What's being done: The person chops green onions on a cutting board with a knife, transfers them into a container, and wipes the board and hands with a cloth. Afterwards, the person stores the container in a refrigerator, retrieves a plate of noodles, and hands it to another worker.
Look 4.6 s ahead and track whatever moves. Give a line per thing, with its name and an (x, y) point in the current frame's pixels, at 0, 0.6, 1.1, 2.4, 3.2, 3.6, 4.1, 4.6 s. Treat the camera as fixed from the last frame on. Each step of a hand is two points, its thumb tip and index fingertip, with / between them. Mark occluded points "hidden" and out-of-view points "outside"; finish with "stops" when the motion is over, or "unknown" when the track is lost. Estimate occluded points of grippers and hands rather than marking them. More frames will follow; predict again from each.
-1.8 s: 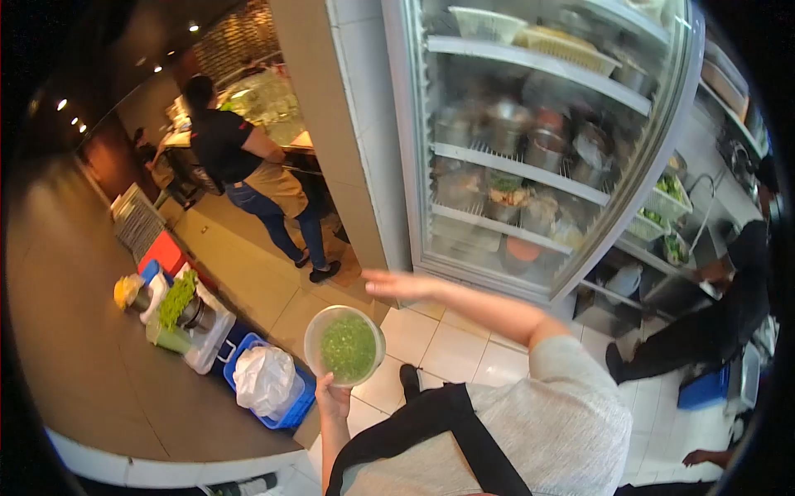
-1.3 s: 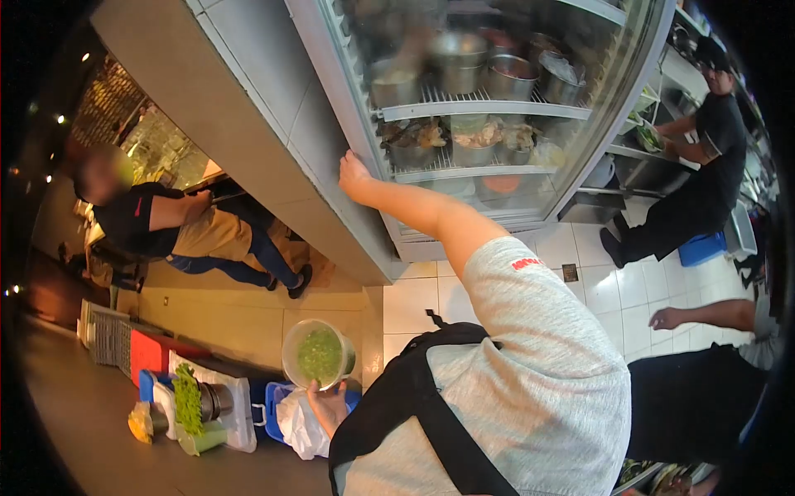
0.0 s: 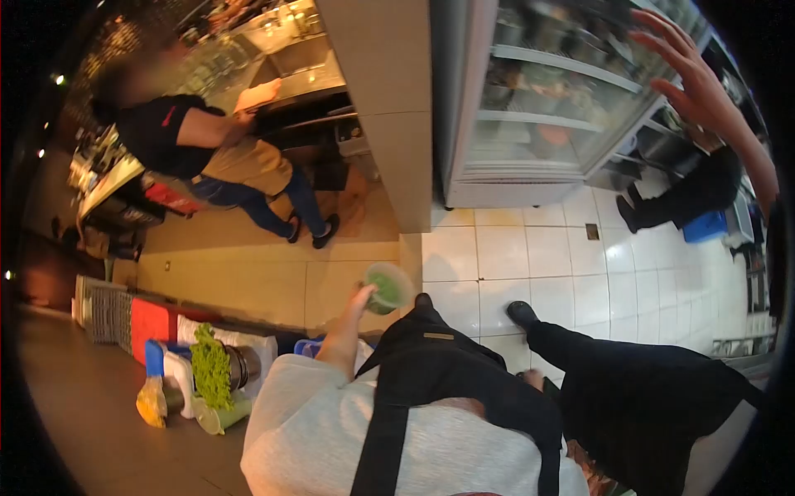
clear plastic tub of chopped green onions: (386, 289) (395, 300) (378, 314) (393, 308) (401, 293) (419, 293) (444, 296) (440, 290)
left hand: (374, 282)/(374, 281) (386, 297)/(379, 288) (370, 312)/(361, 302) (387, 308)/(377, 293) (395, 292)/(390, 282) (410, 295)/(411, 270) (440, 294)/(441, 267) (432, 283)/(427, 273)
right hand: (529, 360)/(534, 352) (515, 354)/(521, 350) (486, 364)/(490, 358) (495, 379)/(500, 376) (487, 385)/(488, 383) (479, 369)/(482, 370) (455, 370)/(454, 370) (496, 346)/(500, 345)

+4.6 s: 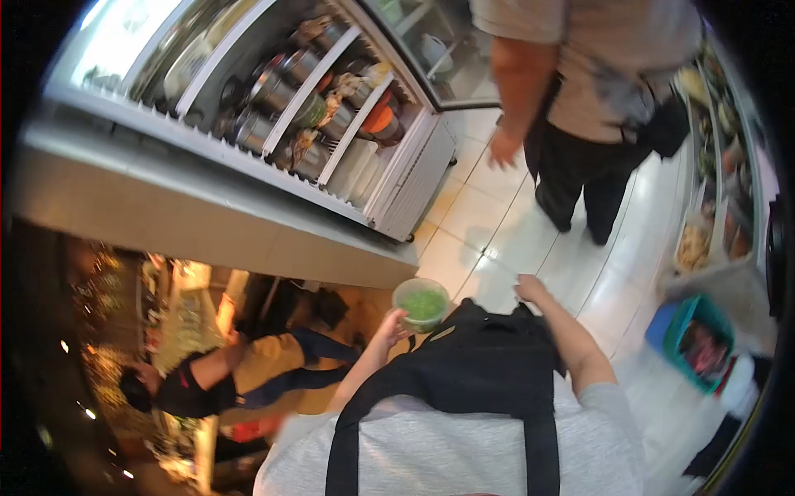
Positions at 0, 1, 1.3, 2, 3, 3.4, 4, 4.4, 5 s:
clear plastic tub of chopped green onions: (421, 304) (369, 74) (362, 63) hidden hidden hidden hidden hidden hidden
lidded plastic tub of greens: (311, 112) (311, 112) hidden hidden hidden hidden (335, 90) (355, 53) hidden
left hand: (406, 307)/(404, 303) (391, 285)/(389, 288) (378, 257)/(374, 264) (394, 212)/(390, 222) (392, 230)/(386, 242) (381, 222)/(373, 229) (373, 245)/(364, 246) (379, 236)/(371, 238) (392, 231)/(383, 238)
right hand: (513, 286)/(517, 280) (371, 67)/(383, 72) (359, 47)/(369, 52) (357, 46)/(357, 54) (385, 84)/(391, 81) (347, 84)/(347, 75) (352, 92)/(353, 81) (360, 59)/(363, 50) (352, 67)/(349, 60)

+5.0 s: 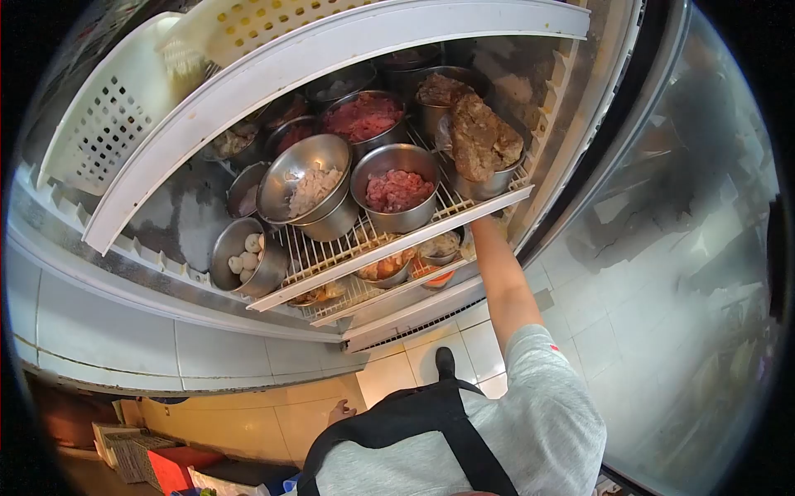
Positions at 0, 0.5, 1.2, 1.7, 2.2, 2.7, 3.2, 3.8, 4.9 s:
glass refrigerator door: (671, 273) (671, 273) (663, 336) (505, 325) (482, 300) (482, 300) hidden hidden hidden
left hand: (355, 406)/(344, 396) (357, 410)/(349, 397) (398, 447)/(394, 429) (445, 461)/(444, 447) (423, 428)/(412, 412) (511, 292)/(487, 278) (722, 383)/(716, 400) (674, 351)/(668, 338) (722, 304)/(719, 296)
right hand: (464, 182)/(472, 166) (497, 353)/(501, 344) (663, 485)/(669, 458) outside outside outside (715, 401)/(727, 390) unknown

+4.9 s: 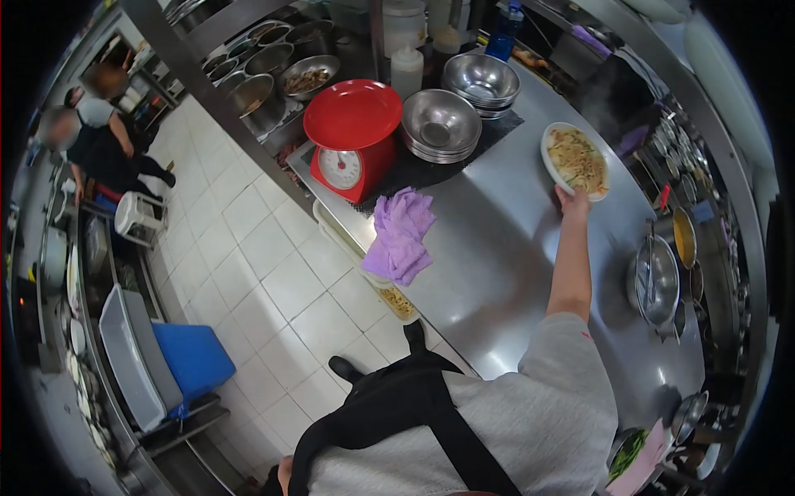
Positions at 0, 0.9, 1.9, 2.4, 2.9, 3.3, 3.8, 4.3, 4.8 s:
white plate of noodles: (575, 161) (226, 319) (119, 227) (94, 185) (89, 194) (85, 188) (60, 189) stops
left hand: (296, 443)/(287, 443) (214, 344)/(220, 317) (118, 255)/(120, 254) (82, 206)/(82, 205) (76, 207)/(77, 207) (68, 207)/(71, 207) (67, 218)/(66, 221) (67, 304)/(69, 314) (65, 317)/(73, 327)
right hand: (579, 185)/(582, 184) (290, 336)/(295, 310) (127, 204)/(130, 203) (91, 167)/(93, 168) (84, 176)/(86, 179) (77, 179)/(77, 173) (80, 205)/(82, 206) (70, 238)/(68, 241) (73, 251)/(71, 253)

